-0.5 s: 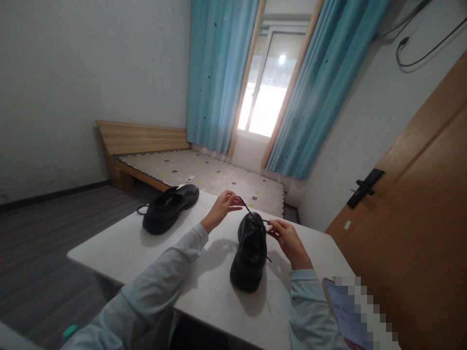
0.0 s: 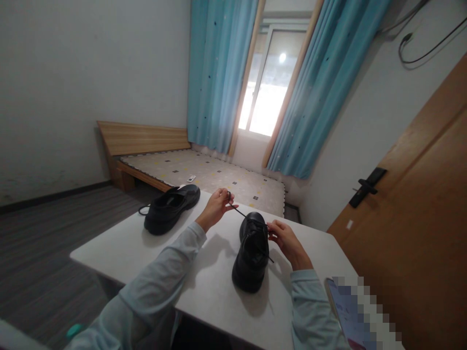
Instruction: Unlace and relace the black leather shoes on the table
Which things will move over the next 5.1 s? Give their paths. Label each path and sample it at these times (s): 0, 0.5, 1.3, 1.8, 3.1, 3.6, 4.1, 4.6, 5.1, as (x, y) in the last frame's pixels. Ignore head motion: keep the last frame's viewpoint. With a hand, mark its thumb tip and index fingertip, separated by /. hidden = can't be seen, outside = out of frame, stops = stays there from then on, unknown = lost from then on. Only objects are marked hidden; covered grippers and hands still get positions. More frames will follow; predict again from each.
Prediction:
black shoelace: (240, 213) (233, 210) (240, 215) (247, 221) (252, 223) (252, 223) stops
left hand: (230, 189)/(227, 194) (218, 182)/(215, 186) (245, 210)/(245, 211) (248, 223)/(248, 223) (249, 225)/(250, 223) (251, 225)/(250, 221) (252, 225)/(251, 223) (252, 226)/(252, 221) (255, 227)/(254, 223)
right hand: (268, 223)/(272, 231) (269, 227)/(276, 232) (260, 225)/(259, 226) (261, 222)/(255, 226) (257, 226)/(252, 226) stops

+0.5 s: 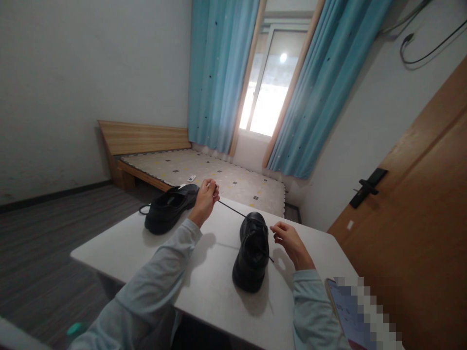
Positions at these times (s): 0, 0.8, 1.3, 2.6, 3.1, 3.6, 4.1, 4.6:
black shoelace: (233, 209) (241, 214) (247, 220) (252, 222) (252, 222) stops
left hand: (218, 181)/(215, 185) (245, 209)/(245, 210) (248, 222)/(248, 223) (249, 225)/(250, 222) (251, 224)/(250, 221) (252, 225)/(251, 222) (252, 226)/(252, 221) (255, 226)/(254, 222)
right hand: (269, 226)/(276, 232) (260, 224)/(259, 226) (261, 222)/(255, 226) (257, 225)/(252, 225) stops

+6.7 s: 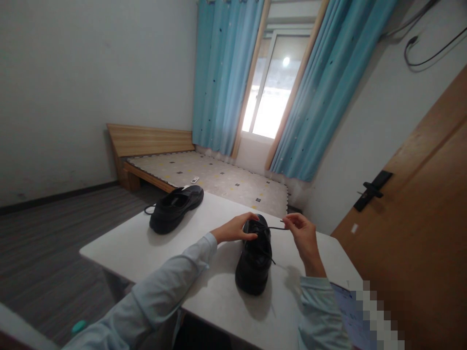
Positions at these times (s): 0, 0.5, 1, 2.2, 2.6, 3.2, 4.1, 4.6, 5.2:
black shoelace: (277, 228) (270, 231) (268, 233) (263, 231) (265, 229) (257, 221) (249, 245) (258, 232) (258, 230)
left hand: (256, 237)/(260, 221) (257, 238)/(260, 222) (257, 238)/(261, 222) (262, 239)/(262, 233) (264, 235)/(263, 233) (256, 210)/(254, 214) (257, 229)/(257, 236) (256, 220)/(253, 221) (256, 222)/(253, 223)
right hand: (283, 218)/(285, 219) (270, 229)/(274, 235) (268, 230)/(272, 235) (261, 231)/(265, 229) (262, 238)/(264, 223) (262, 245)/(262, 222) (263, 243)/(263, 223) (269, 225)/(270, 228) (266, 223)/(268, 226)

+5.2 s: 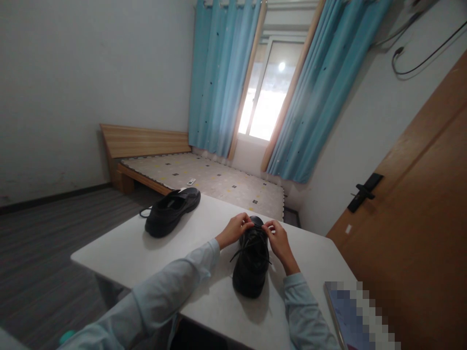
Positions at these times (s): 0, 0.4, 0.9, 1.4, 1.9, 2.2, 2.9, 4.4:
right hand: (263, 224)/(265, 228) (267, 225)/(269, 229) (265, 228)/(268, 233) (263, 226)/(267, 231) (262, 226)/(265, 233) (265, 224)/(269, 232) (266, 227)/(268, 228) (264, 236)/(271, 240)

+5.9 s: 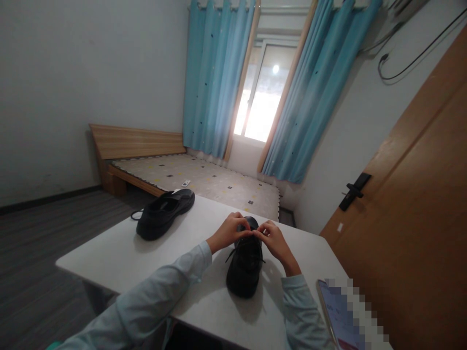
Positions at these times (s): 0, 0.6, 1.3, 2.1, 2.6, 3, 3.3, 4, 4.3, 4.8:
left hand: (253, 233)/(250, 231) (248, 223)/(242, 226) (251, 233)/(247, 232) (244, 226)/(241, 229) (238, 229)/(234, 231) (239, 235)/(233, 234) (239, 237)/(232, 235) (242, 222)/(233, 221) (244, 234)/(234, 237) (239, 249)/(233, 248)
right hand: (253, 230)/(257, 235) (260, 230)/(264, 235) (256, 229)/(260, 231) (260, 233)/(265, 237) (263, 239)/(267, 242) (261, 241)/(266, 245) (261, 242)/(266, 245) (263, 230)/(270, 233) (254, 244)/(264, 242) (258, 251)/(260, 249)

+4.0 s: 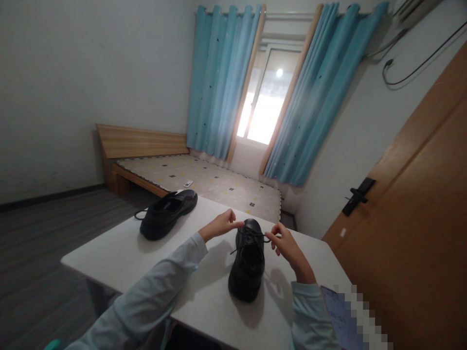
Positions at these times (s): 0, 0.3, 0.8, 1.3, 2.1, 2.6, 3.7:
left hand: (245, 224)/(236, 223) (247, 237)/(236, 239) (241, 251)/(235, 250) (248, 226)/(245, 227) (256, 235)/(255, 233) (256, 234)/(253, 233) (260, 235)/(264, 236)
right hand: (265, 233)/(273, 236) (257, 247)/(267, 245) (260, 254)/(262, 252) (261, 233)/(262, 237) (255, 229)/(258, 232) (246, 244)/(254, 221) (244, 245)/(251, 224)

